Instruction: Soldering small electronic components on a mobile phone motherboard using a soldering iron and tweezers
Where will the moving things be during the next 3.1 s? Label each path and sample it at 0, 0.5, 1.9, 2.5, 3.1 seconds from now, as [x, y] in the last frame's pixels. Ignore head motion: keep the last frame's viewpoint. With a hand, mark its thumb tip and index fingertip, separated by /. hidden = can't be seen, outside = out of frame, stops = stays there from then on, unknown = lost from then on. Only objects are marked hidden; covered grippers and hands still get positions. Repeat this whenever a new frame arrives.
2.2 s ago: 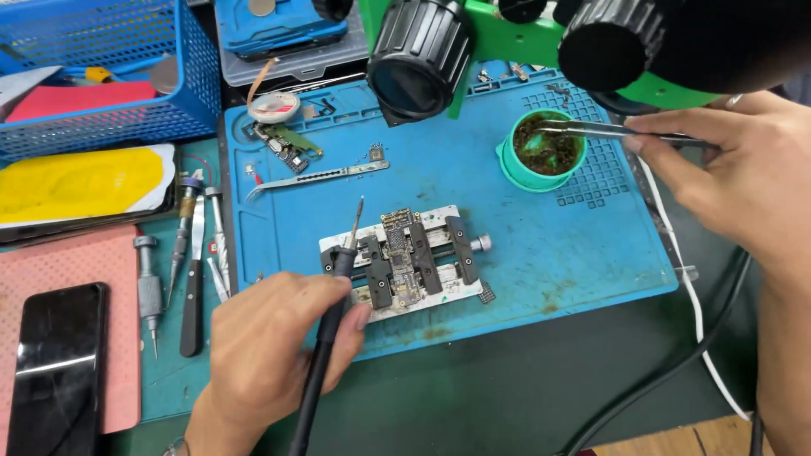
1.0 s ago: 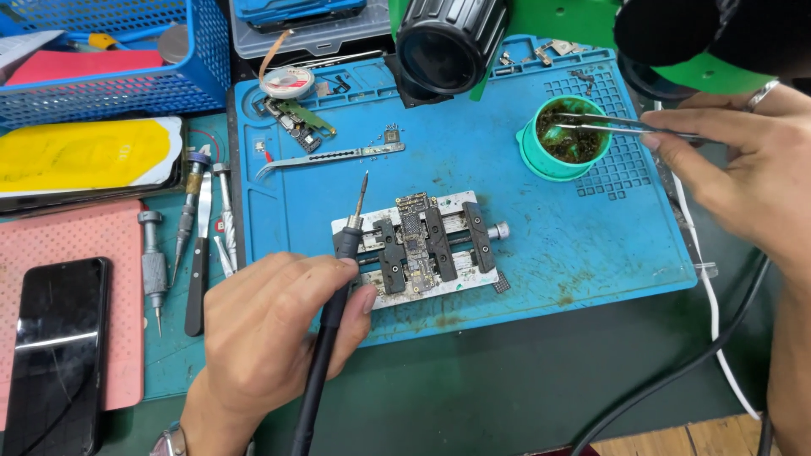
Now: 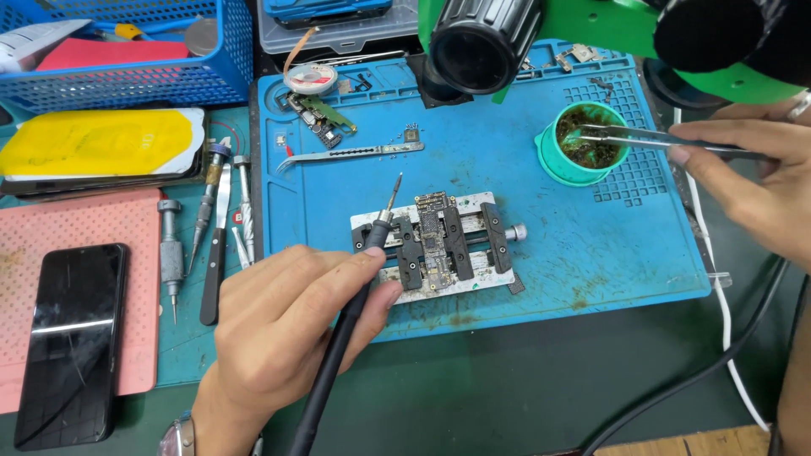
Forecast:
black soldering iron: [351, 310] [317, 347] [337, 349] stops
straight metal tweezers: [665, 141] [543, 215] [527, 218] stops
left hand: [394, 285]/[377, 262] [374, 295]/[371, 264] [394, 292]/[396, 283] [387, 285]/[392, 272] [388, 292]/[390, 282]
right hand: [673, 145]/[677, 129] [566, 224]/[552, 194] [546, 230]/[532, 200] [546, 225]/[534, 195] [549, 231]/[534, 199]

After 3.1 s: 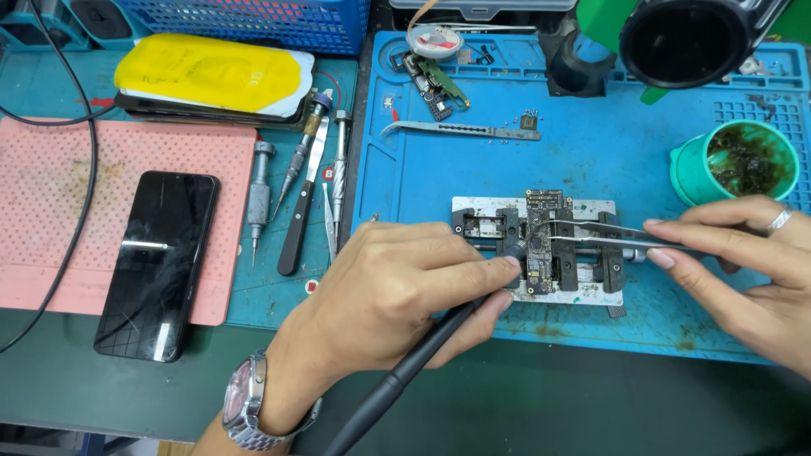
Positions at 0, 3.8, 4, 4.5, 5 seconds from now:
black soldering iron: [444, 331] [463, 310] [470, 322] stops
straight metal tweezers: [640, 237] [694, 232] [654, 234] [645, 236] [644, 237]
left hand: [507, 286]/[512, 276] [498, 273]/[533, 258] [509, 289]/[538, 272] stops
right hand: [661, 255]/[650, 217] [735, 241]/[715, 217] [688, 249]/[671, 216] [676, 248]/[659, 216] [674, 251]/[658, 215]

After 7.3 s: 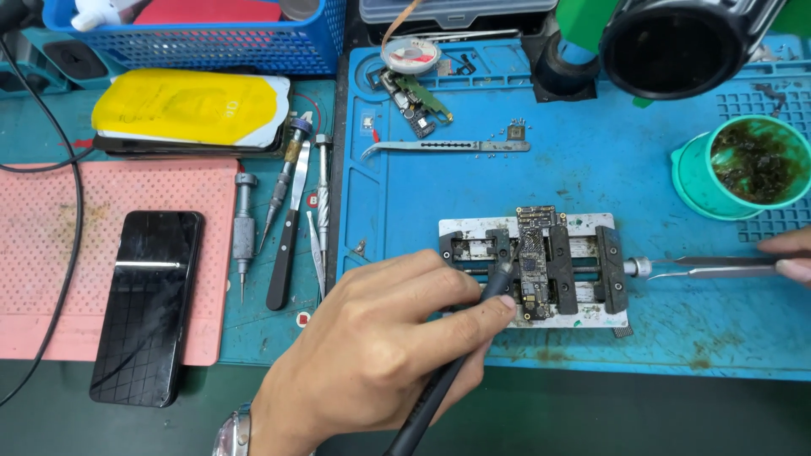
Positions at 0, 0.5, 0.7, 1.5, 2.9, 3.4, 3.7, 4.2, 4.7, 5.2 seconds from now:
black soldering iron: [451, 367] [460, 367] [460, 361] [467, 375] [460, 376] [455, 370] [457, 372] [459, 367] stops
left hand: [492, 329]/[506, 307] [498, 330]/[514, 308] [503, 326]/[515, 304] [504, 343]/[524, 318] [499, 340]/[518, 318] [498, 336]/[509, 317] [496, 338]/[512, 320] [500, 330]/[515, 308] stops
right hand: [770, 263]/[758, 239] [752, 262]/[740, 244] [751, 262]/[741, 240] stops

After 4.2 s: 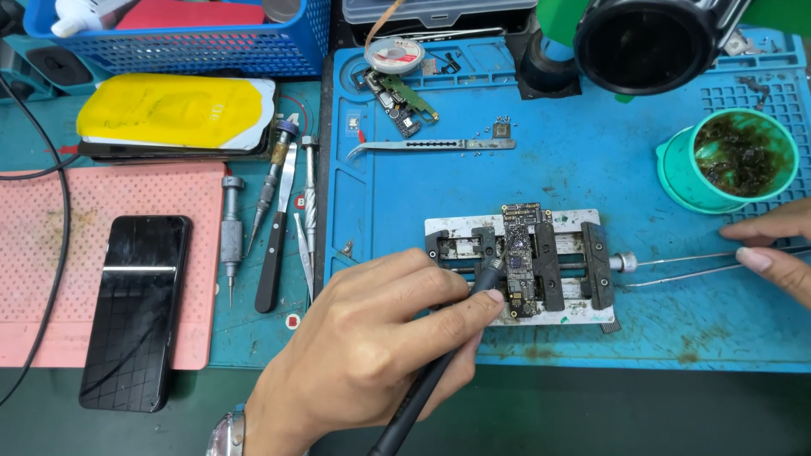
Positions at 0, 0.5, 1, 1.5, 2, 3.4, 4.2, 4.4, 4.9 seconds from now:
left hand: [481, 323]/[496, 301] [484, 321]/[495, 299] [485, 324]/[496, 299] [483, 326]/[493, 297] [490, 328]/[509, 298] [480, 336]/[506, 314] [481, 340]/[495, 315] [481, 339]/[494, 314] [481, 333]/[494, 306]

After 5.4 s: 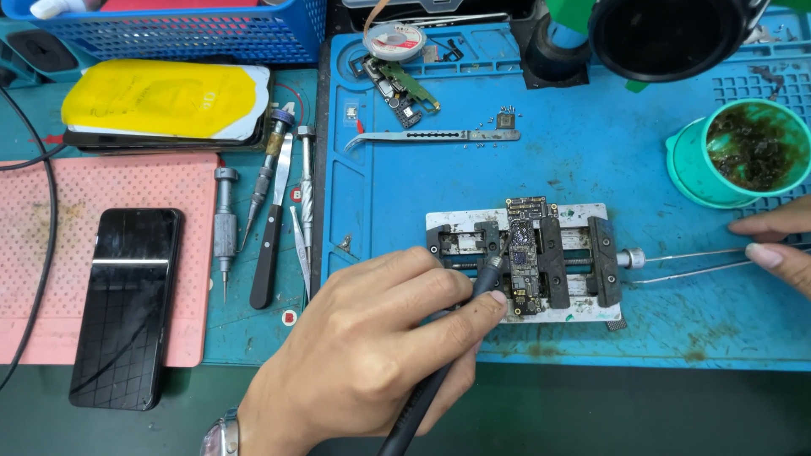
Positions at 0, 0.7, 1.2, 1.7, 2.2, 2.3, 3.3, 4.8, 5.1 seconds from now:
black soldering iron: [442, 361] [444, 373] [442, 376] [441, 372] [443, 363] [444, 368] [442, 367] [435, 371] [437, 379]
right hand: [747, 248]/[738, 225] [749, 248]/[738, 224] [748, 249]/[737, 223] [752, 247]/[740, 224] [752, 247]/[741, 223] [750, 248]/[739, 223] [750, 247]/[739, 224] [729, 277]/[722, 235] [736, 278]/[727, 239]

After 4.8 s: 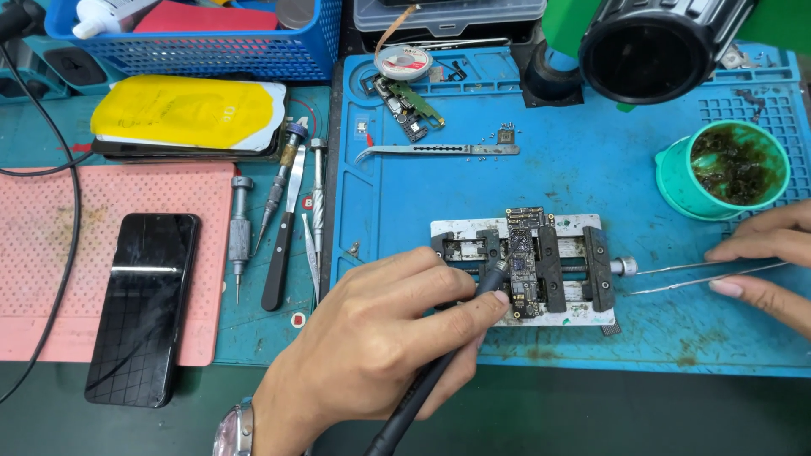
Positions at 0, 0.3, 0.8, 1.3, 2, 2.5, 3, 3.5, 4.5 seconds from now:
black soldering iron: [438, 362] [440, 369] [440, 368] [431, 364] [394, 376] outside [277, 448] [267, 432] outside
straight metal tweezers: [722, 269] [725, 272] [733, 275] [729, 270] [680, 238] [669, 238] [655, 215] [661, 210] [643, 228]
left hand: [488, 322]/[500, 306] [481, 333]/[503, 315] [480, 331]/[501, 310] [483, 319]/[494, 298] [465, 310]/[496, 294] [335, 391]/[340, 363] [320, 383]/[323, 348] [298, 372]/[314, 337] outside/[379, 454]
right hand: [723, 286]/[715, 246] [730, 288]/[720, 250] [730, 289]/[722, 255] [740, 283]/[723, 249] [692, 262]/[673, 230] [671, 249]/[664, 228] [667, 235]/[668, 204] [675, 233]/[675, 200] [656, 253]/[648, 223]

